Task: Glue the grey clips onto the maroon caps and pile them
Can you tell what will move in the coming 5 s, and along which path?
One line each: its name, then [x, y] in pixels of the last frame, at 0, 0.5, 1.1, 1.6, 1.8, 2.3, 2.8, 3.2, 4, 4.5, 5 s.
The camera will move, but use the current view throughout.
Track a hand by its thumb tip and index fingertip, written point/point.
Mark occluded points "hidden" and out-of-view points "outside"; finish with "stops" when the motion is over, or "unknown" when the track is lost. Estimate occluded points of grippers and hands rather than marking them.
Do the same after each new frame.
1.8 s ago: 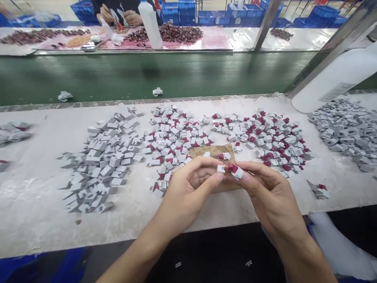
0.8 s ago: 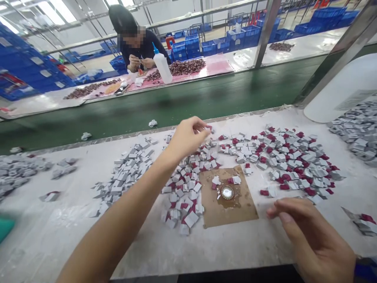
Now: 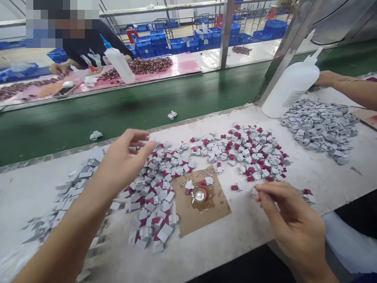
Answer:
grey clip: hidden hidden hidden hidden hidden [117, 231] [170, 220] [189, 215] [180, 221] hidden hidden
maroon cap with grey end: [254, 191] [243, 192] [256, 201] [241, 205] [235, 207] [206, 206] [207, 207] [207, 215] [189, 221] hidden hidden
maroon cap with grey end: hidden hidden hidden hidden hidden hidden hidden hidden hidden [255, 199] [238, 209]
left hand: [157, 137]/[149, 137] [134, 244]/[125, 221] [151, 250]/[135, 230] [88, 242]/[101, 226] [93, 232]/[102, 224] [122, 235]/[124, 223] [175, 224]/[176, 215] [194, 214]/[196, 209] [179, 222]/[184, 217] [142, 215]/[141, 204] [82, 240]/[80, 234]
right hand: [258, 192]/[253, 188] [240, 195]/[241, 189] [255, 200]/[261, 190] unknown

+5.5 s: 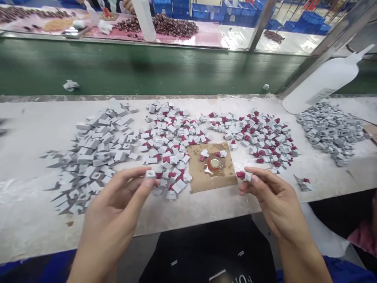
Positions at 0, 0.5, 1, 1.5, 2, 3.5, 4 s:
grey clip: [151, 174] [205, 179] [204, 187] [200, 184] [204, 198] [232, 185] [231, 187]
maroon cap with grey end: [244, 175] [236, 184] [231, 174] [222, 166] [231, 167] [247, 187] [240, 188]
left hand: [152, 174]/[146, 170] [210, 177]/[208, 175] [208, 189]/[206, 181] [205, 186]/[206, 178] [193, 208]/[209, 195] [229, 186]/[229, 182] [226, 187]/[231, 184]
right hand: [250, 173]/[244, 169] [239, 182]/[235, 173] [232, 172]/[229, 166] [225, 166]/[221, 161] [232, 166]/[231, 161] [240, 187]/[239, 179] [236, 188]/[231, 178]

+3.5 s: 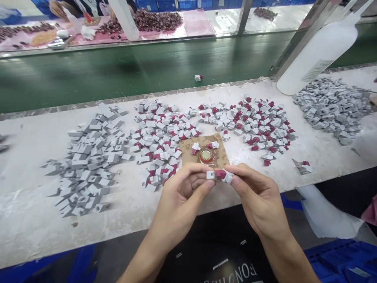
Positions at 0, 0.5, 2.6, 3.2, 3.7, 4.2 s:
grey clip: [210, 175] [205, 176] [108, 74] stops
maroon cap with grey end: [225, 175] [215, 177] [112, 73] stops
grey clip: hidden hidden [109, 116] [139, 159] [161, 141] [203, 140]
maroon cap with grey end: [199, 78] [199, 78] [234, 153] [203, 150] [211, 144] [216, 133]
left hand: [216, 177]/[217, 172] [212, 177]/[217, 174] [119, 119]/[119, 119] [147, 169]/[150, 163] [168, 146]/[154, 155] [209, 147]/[204, 143]
right hand: [228, 176]/[224, 169] [222, 177]/[214, 168] [239, 161]/[240, 153] [213, 158]/[207, 153] [218, 152]/[216, 146] [222, 142]/[220, 137]

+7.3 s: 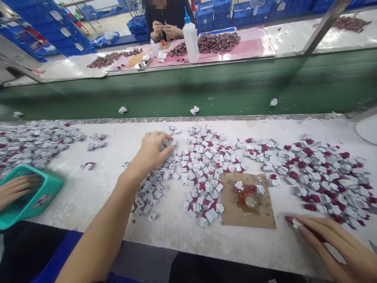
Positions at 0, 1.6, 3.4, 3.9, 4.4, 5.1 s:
grey clip: [169, 143] [265, 196] [161, 116] stops
maroon cap with grey end: hidden [277, 201] [165, 116] stops
grey clip: hidden hidden [176, 123] [215, 160] [256, 178] [264, 182]
maroon cap with grey end: [273, 102] [273, 102] [282, 204] [274, 204] [275, 198] [272, 187]
left hand: [173, 146]/[172, 144] [265, 199]/[266, 193] [181, 125]/[174, 125] [212, 165]/[209, 157] [254, 182]/[252, 179] [266, 189]/[266, 186]

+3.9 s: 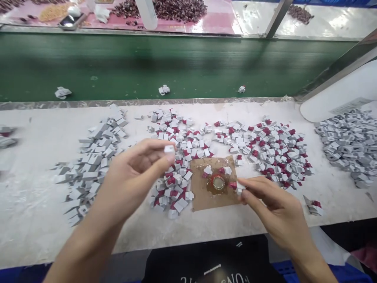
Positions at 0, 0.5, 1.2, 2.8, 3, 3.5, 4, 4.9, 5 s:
grey clip: [169, 149] [216, 163] [224, 165] [97, 86] stops
maroon cap with grey end: [238, 186] [237, 181] [232, 170] [102, 85] stops
grey clip: hidden hidden hidden [130, 108] hidden [185, 158] [224, 164] [210, 103] [207, 88]
maroon cap with grey end: [242, 90] [242, 90] [242, 90] hidden [236, 183] [226, 187] [245, 168] [214, 105] [210, 88]
maroon cap with grey end: hidden hidden [260, 88] [260, 88] [260, 88] [260, 88] [260, 88] [260, 88] [227, 85]
left hand: [174, 155]/[172, 147] [218, 169]/[217, 165] [230, 174]/[229, 171] [149, 118]/[149, 118] [165, 129]/[166, 127] [181, 158]/[182, 156] [230, 171]/[227, 162] [206, 114]/[208, 108] [204, 95]/[205, 92]
right hand: [242, 190]/[236, 182] [240, 185]/[237, 176] [232, 175]/[230, 171] unknown

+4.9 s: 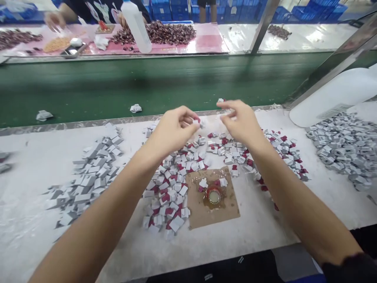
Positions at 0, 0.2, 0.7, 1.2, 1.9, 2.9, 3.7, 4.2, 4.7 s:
grey clip: [196, 123] [197, 105] [166, 108] stops
maroon cap with grey end: [200, 124] [199, 105] [170, 106] stops
grey clip: hidden hidden hidden [111, 151] [177, 188] [224, 187] [202, 104] [170, 103] [170, 103]
maroon cap with grey end: [220, 101] [216, 101] hidden hidden [221, 203] [232, 190] [205, 103] [176, 102] [176, 102]
maroon cap with grey end: hidden hidden [269, 100] [269, 100] [269, 100] [269, 100] [231, 99] [236, 139] [244, 197]
left hand: [199, 128]/[200, 123] [196, 109]/[197, 106] [154, 127]/[163, 120] [128, 152]/[130, 149] [181, 180]/[181, 179] [233, 191]/[225, 182] [201, 106]/[201, 104] [112, 154]/[120, 144] [123, 145]/[120, 145]
right hand: [219, 118]/[211, 107] [214, 103]/[209, 95] unknown

